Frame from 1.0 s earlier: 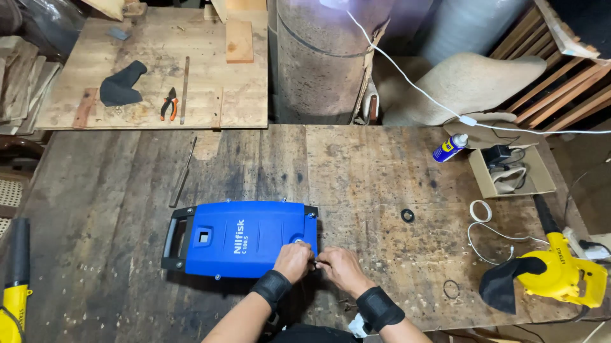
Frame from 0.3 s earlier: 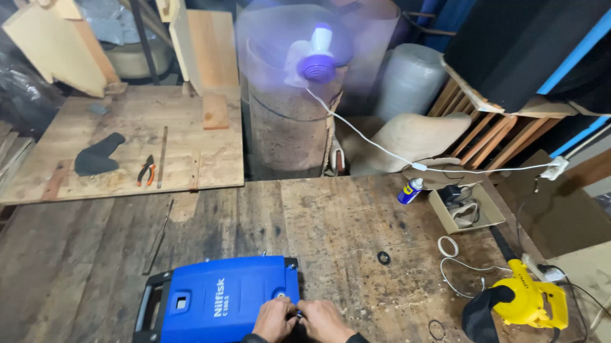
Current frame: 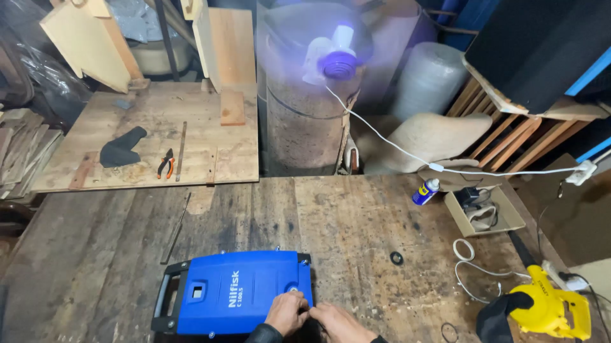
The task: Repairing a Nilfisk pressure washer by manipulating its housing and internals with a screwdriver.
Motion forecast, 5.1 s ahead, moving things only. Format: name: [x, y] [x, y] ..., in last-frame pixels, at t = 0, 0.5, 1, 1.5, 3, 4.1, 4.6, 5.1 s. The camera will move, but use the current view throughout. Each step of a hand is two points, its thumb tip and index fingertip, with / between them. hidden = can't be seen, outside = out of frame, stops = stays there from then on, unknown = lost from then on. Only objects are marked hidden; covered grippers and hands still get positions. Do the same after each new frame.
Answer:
left hand: [309, 314]/[305, 311] [307, 313]/[305, 307] [300, 306]/[299, 305] [293, 323]/[291, 315] [308, 326]/[311, 313] [309, 316]/[307, 308] [304, 309]/[305, 305] [306, 305]/[305, 302]
right hand: [320, 332]/[311, 318] [315, 330]/[314, 319] [304, 335]/[307, 323] [311, 318]/[310, 310] [318, 302]/[314, 295] [312, 318]/[313, 310] [306, 307]/[306, 300] [307, 307]/[304, 306]

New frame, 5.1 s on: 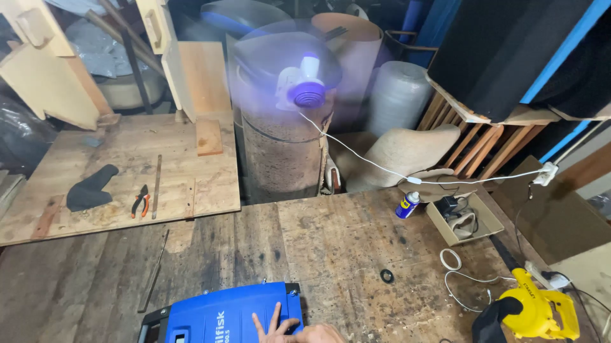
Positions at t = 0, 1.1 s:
right hand: [301, 342]/[299, 341] [292, 335]/[293, 326]

